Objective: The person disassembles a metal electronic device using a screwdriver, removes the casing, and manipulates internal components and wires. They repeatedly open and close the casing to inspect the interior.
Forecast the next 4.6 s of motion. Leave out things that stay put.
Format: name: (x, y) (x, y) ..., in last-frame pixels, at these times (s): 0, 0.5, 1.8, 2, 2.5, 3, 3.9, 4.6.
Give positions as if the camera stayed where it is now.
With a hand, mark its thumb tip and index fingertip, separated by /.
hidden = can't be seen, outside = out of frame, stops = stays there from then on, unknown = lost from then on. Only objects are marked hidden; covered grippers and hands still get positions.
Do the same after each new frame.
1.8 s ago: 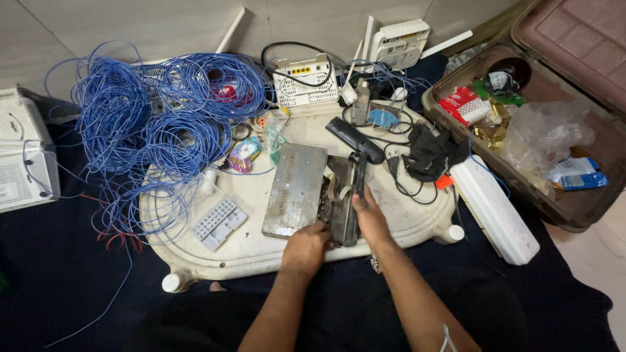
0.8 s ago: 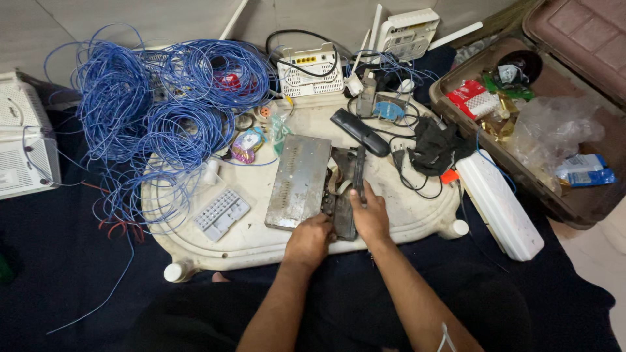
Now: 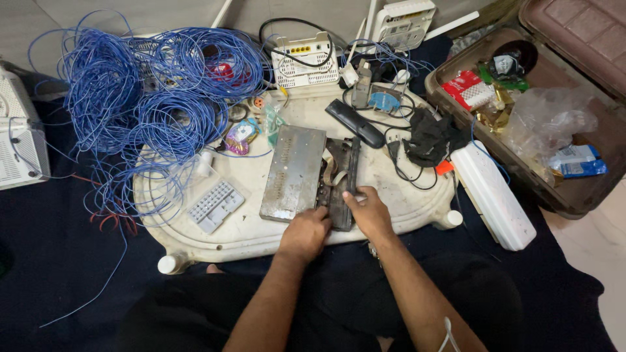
grey metal electronic device: (301, 176) (307, 173) (293, 150) (290, 148) (288, 143) (282, 145) (291, 166) (289, 167)
black plastic front panel: (353, 167) (362, 162) (318, 121) (316, 119) (313, 116) (307, 119) (334, 158) (338, 153)
left hand: (323, 232)/(325, 229) (342, 216)/(341, 211) (338, 180)/(334, 174) (332, 178)/(328, 170) (332, 174)/(324, 168) (330, 176)/(324, 171) (336, 213)/(334, 210) (347, 204)/(346, 197)
right hand: (346, 195)/(361, 191) (361, 171)/(362, 160) (343, 169)/(351, 140) (340, 166)/(346, 140) (346, 146)/(349, 129) (341, 157)/(338, 135) (359, 199)/(354, 189) (397, 180)/(396, 167)

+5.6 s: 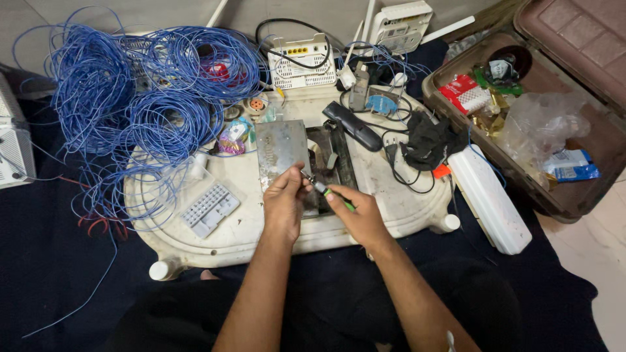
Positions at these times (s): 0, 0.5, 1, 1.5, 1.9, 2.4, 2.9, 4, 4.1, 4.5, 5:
black plastic front panel: (341, 159) (341, 159) (341, 159) (341, 159) (341, 159) (341, 159) (341, 159) (352, 159) (352, 159) (359, 151) (344, 153)
green-handled screwdriver: (330, 194) (333, 192) (339, 197) (343, 204) (346, 194) hidden hidden (354, 216) stops
left hand: (295, 170)/(302, 165) (298, 172)/(305, 162) (312, 181)/(318, 176) (327, 196)/(333, 198) (332, 192)/(337, 195) (331, 216)/(331, 211) (334, 213)/(335, 209) (325, 203)/(287, 175) (332, 208)/(306, 175) (338, 216)/(333, 202) (335, 215)/(334, 213)
right hand: (328, 197)/(327, 188) (331, 196)/(331, 187) (327, 201)/(331, 185) (331, 205)/(328, 185) (339, 197)/(336, 183) (366, 190)/(367, 181) (378, 187)/(377, 181) (348, 194)/(363, 183) (348, 195)/(363, 181) (355, 188)/(370, 167) (349, 180)/(357, 167)

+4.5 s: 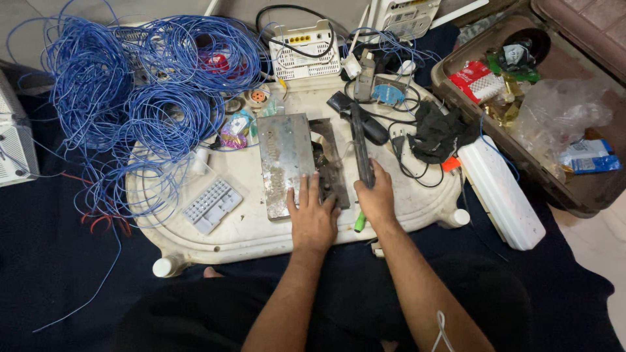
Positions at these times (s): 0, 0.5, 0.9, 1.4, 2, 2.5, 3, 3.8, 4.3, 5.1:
grey metal electronic device: (294, 162) (293, 162) (292, 162) (291, 162) (292, 161) (287, 148) (286, 150) (285, 147) stops
black plastic front panel: (360, 145) (344, 147) (340, 147) (337, 149) (337, 149) (335, 131) (334, 131) (330, 128) (335, 129) (337, 127)
left hand: (339, 211)/(334, 196) (336, 210)/(335, 207) (335, 211)/(337, 208) (334, 211)/(335, 206) (341, 210)/(339, 202) (343, 188)/(341, 182) (337, 185)/(339, 180) (341, 181)/(339, 176) (336, 187)/(337, 181) (333, 184)/(336, 180)
right hand: (357, 182)/(373, 160) (351, 173)/(360, 159) (348, 174)/(353, 159) (342, 177)/(352, 164) (347, 179)/(354, 171) (357, 165)/(354, 153) (353, 165)/(355, 152) (351, 161)/(354, 153) (385, 168)/(383, 165) (375, 178)/(380, 165)

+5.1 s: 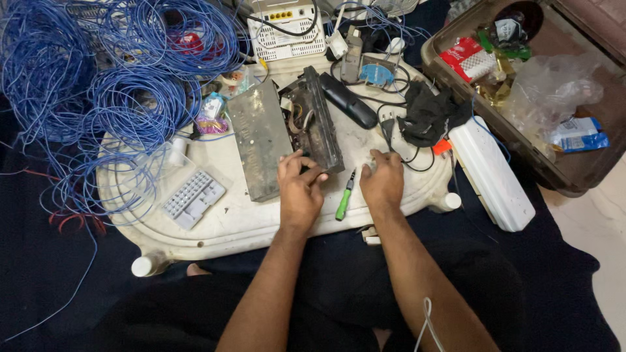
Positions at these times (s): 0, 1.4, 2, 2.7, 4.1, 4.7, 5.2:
right hand: (366, 167)/(371, 154) (339, 178)/(345, 177) (336, 179)/(354, 189) (338, 178)/(352, 190) (336, 175)/(338, 170) stops

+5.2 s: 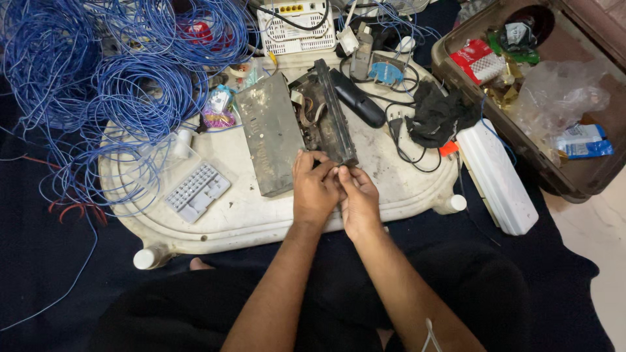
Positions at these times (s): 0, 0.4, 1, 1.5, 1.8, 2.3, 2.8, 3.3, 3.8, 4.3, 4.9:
green-handled screwdriver: (344, 211) (344, 211) (344, 211) (344, 211) (344, 211) (344, 211) (344, 211) (354, 188) (354, 191) (358, 194) (360, 190)
right hand: (345, 170)/(342, 166) (344, 171)/(343, 168) (345, 171)/(343, 170) (345, 171)/(342, 167) (345, 171)/(342, 168) (347, 170)/(341, 165) (354, 173)/(342, 171) (349, 185)/(359, 182) (348, 189)/(350, 183) (350, 185)/(352, 177) (352, 192)/(358, 178)

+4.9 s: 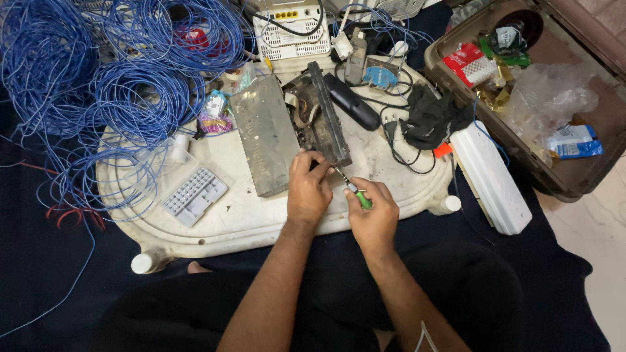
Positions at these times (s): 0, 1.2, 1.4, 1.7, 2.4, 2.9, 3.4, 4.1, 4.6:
grey metal electronic device: (273, 132) (273, 130) (273, 131) (274, 131) (273, 131) (272, 130) (265, 126) stops
black plastic front panel: (331, 113) (330, 113) (331, 114) (331, 114) (330, 113) (329, 111) (322, 106) stops
left hand: (329, 171)/(331, 165) (323, 176)/(331, 162) (325, 175)/(332, 163) (323, 175)/(332, 164) (322, 175)/(330, 164) (321, 172)/(329, 162) (318, 164)/(322, 157) stops
right hand: (348, 193)/(354, 179) (340, 189)/(353, 184) (344, 189)/(347, 188) (345, 194)/(352, 187) (343, 201)/(351, 194) (345, 199)/(353, 191) (346, 196)/(353, 185) (342, 187)/(349, 186) (344, 186)/(346, 182)

